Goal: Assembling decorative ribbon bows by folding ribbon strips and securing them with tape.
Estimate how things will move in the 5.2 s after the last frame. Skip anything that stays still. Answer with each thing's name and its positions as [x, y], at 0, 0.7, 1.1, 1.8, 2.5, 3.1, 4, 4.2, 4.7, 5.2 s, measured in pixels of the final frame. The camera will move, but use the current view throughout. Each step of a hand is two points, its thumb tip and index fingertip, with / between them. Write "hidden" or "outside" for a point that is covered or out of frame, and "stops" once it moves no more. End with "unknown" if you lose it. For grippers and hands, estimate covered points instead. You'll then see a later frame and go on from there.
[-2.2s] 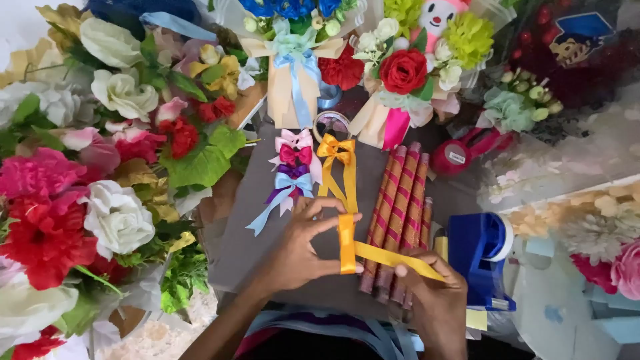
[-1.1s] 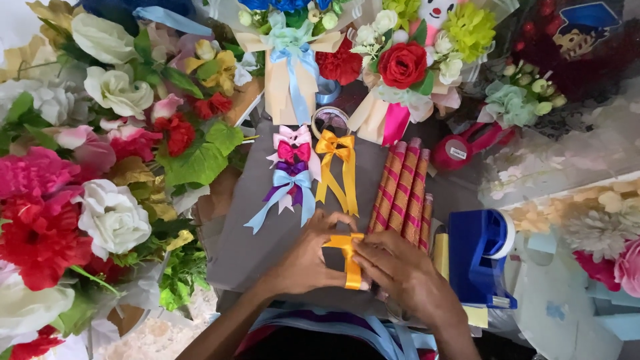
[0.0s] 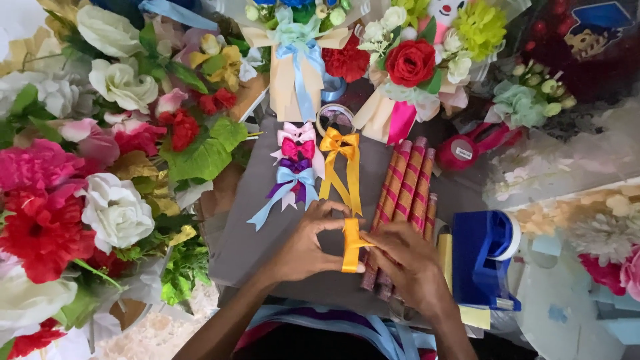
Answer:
yellow satin ribbon bow: [352, 244] [349, 232] [351, 238] [351, 250] [354, 250] [351, 256] stops
left hand: [360, 270]/[366, 226] [360, 252]/[358, 211] [359, 258]/[358, 219] [358, 275]/[364, 223] [363, 267]/[368, 224] [360, 278]/[367, 231] [362, 279]/[368, 232] [360, 277]/[367, 236] [361, 276]/[369, 247] [358, 277]/[364, 256]
right hand: [372, 251]/[363, 232] [372, 247]/[374, 233] [385, 237]/[380, 234] [425, 241]/[418, 223] [363, 274]/[360, 273] [364, 268]/[357, 266] [365, 264]/[361, 276] [371, 252]/[367, 242] [362, 251]/[364, 240] [359, 251]/[358, 248]

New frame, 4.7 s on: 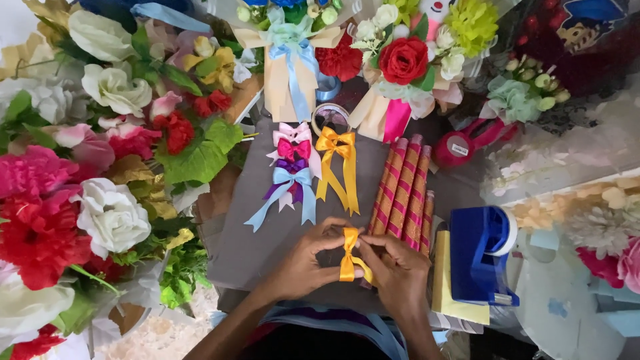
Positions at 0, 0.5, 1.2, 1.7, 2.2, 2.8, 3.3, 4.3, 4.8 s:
yellow satin ribbon bow: [349, 255] [345, 257] [351, 252] [344, 272] [356, 251] [346, 232] [341, 235] [360, 249] [352, 244]
left hand: [358, 275]/[365, 246] [355, 275]/[360, 255] [351, 272]/[353, 255] [339, 283]/[334, 269] [353, 252]/[357, 254] [342, 227]/[349, 232] [340, 216]/[340, 235] [366, 243]/[360, 236] [358, 244]/[356, 237]
right hand: [358, 249]/[360, 239] [355, 250]/[355, 247] [381, 245]/[362, 235] [348, 261]/[346, 263] [361, 245]/[361, 226] [356, 259]/[351, 243] [345, 258]/[342, 261] [372, 235]/[371, 220] [366, 238]/[365, 224]

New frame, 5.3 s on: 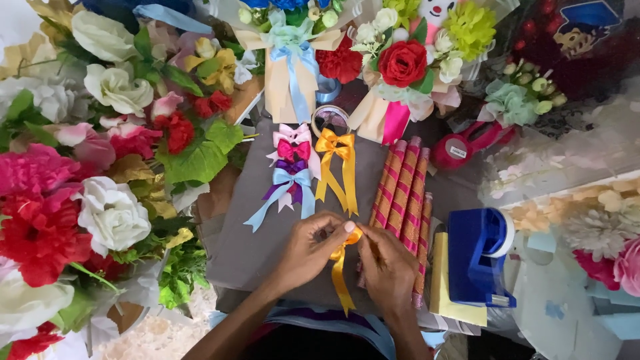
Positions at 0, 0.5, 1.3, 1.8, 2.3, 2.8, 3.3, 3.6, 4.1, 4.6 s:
yellow satin ribbon bow: [345, 245] [345, 240] [341, 224] [342, 221] [346, 223] [340, 217] [336, 165] [332, 164] [330, 171] [330, 171]
left hand: [352, 229]/[354, 237] [349, 221]/[348, 231] [325, 236]/[326, 236] [322, 227]/[324, 242] [328, 228]/[333, 234] [329, 218]/[331, 221] [324, 159]/[325, 159] [325, 172]/[327, 169] [318, 347]/[322, 329] [312, 325]/[314, 311]
right hand: [362, 237]/[360, 225] [360, 237]/[365, 225] [361, 231]/[368, 209] [328, 251]/[337, 243] [333, 243]/[331, 239] [360, 219]/[373, 198] [343, 162]/[350, 153] [346, 161]/[348, 155] [356, 261]/[354, 280] [345, 339]/[349, 333]

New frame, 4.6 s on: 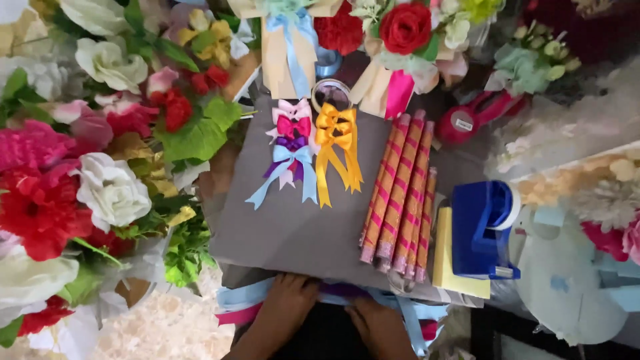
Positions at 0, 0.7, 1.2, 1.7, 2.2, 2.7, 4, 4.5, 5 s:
light blue ribbon strip: hidden [334, 299] [324, 314] [366, 284] [361, 263] [367, 259] [368, 241] [371, 241] [352, 238]
left hand: [316, 298]/[318, 285] [321, 299]/[318, 298] [335, 333]/[337, 284] [326, 294]/[318, 313] [334, 279]/[324, 234] [318, 277]/[330, 302] [367, 262]/[384, 262] [369, 258]/[382, 278] [359, 212]/[374, 203]
right hand: [348, 312]/[353, 306] [345, 311]/[348, 311] [347, 325]/[349, 320] [426, 277]/[438, 272] [424, 274]/[426, 260] [429, 236]/[425, 235] [378, 232]/[380, 217] [376, 231]/[380, 217] [348, 250]/[346, 243]

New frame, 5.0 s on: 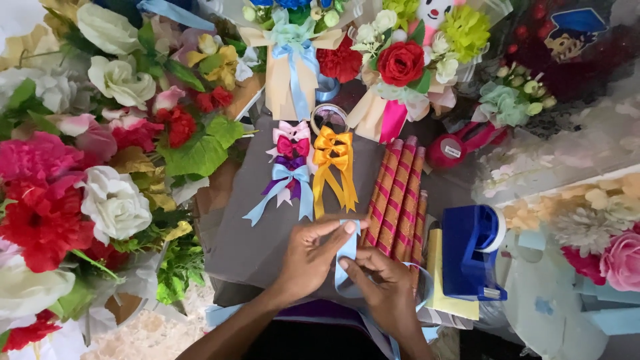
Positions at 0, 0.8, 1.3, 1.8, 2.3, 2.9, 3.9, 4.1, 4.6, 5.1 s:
light blue ribbon strip: [347, 254] [351, 262] [357, 259] [369, 289] [358, 279] [361, 257] [351, 242] [353, 240] [350, 244] [397, 224]
left hand: [354, 228]/[368, 220] [355, 238]/[350, 253] [347, 255]/[330, 271] [318, 271]/[311, 294] [271, 208]/[261, 230] [366, 247]/[373, 278] [366, 222]/[372, 185] [367, 221]/[372, 181] [359, 219]/[364, 180] [361, 256]/[372, 217]
right hand: [343, 266]/[340, 259] [358, 261]/[352, 248] [367, 243]/[360, 234] [428, 288]/[397, 279] [466, 358]/outside [352, 267]/[358, 241] [342, 270]/[335, 272] [344, 271]/[339, 274] [345, 285]/[341, 287] [464, 195]/[440, 194]

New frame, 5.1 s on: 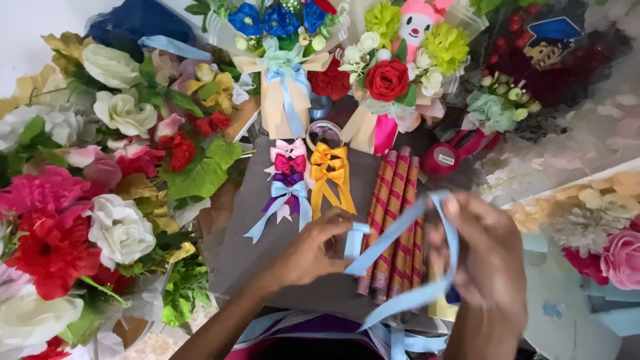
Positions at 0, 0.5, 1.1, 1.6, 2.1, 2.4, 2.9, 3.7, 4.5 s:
light blue ribbon strip: [390, 235] [373, 240] [354, 266] [341, 240] [343, 243] [342, 247] [361, 258] [360, 260] [349, 254]
left hand: [359, 269]/[367, 229] [375, 300]/[373, 273] [364, 307]/[373, 246] [355, 243]/[356, 196] [353, 234]/[355, 193] [353, 230]/[354, 192] [362, 269]/[365, 233] [362, 272]/[367, 238] [363, 268]/[370, 226]
right hand: [449, 204]/[427, 204] [393, 170]/[380, 175] [379, 220]/[364, 200] [332, 284]/[322, 287] [338, 292]/[330, 297] [335, 306]/[326, 309] [391, 264]/[373, 266] [404, 268]/[392, 295] [341, 270]/[332, 262]

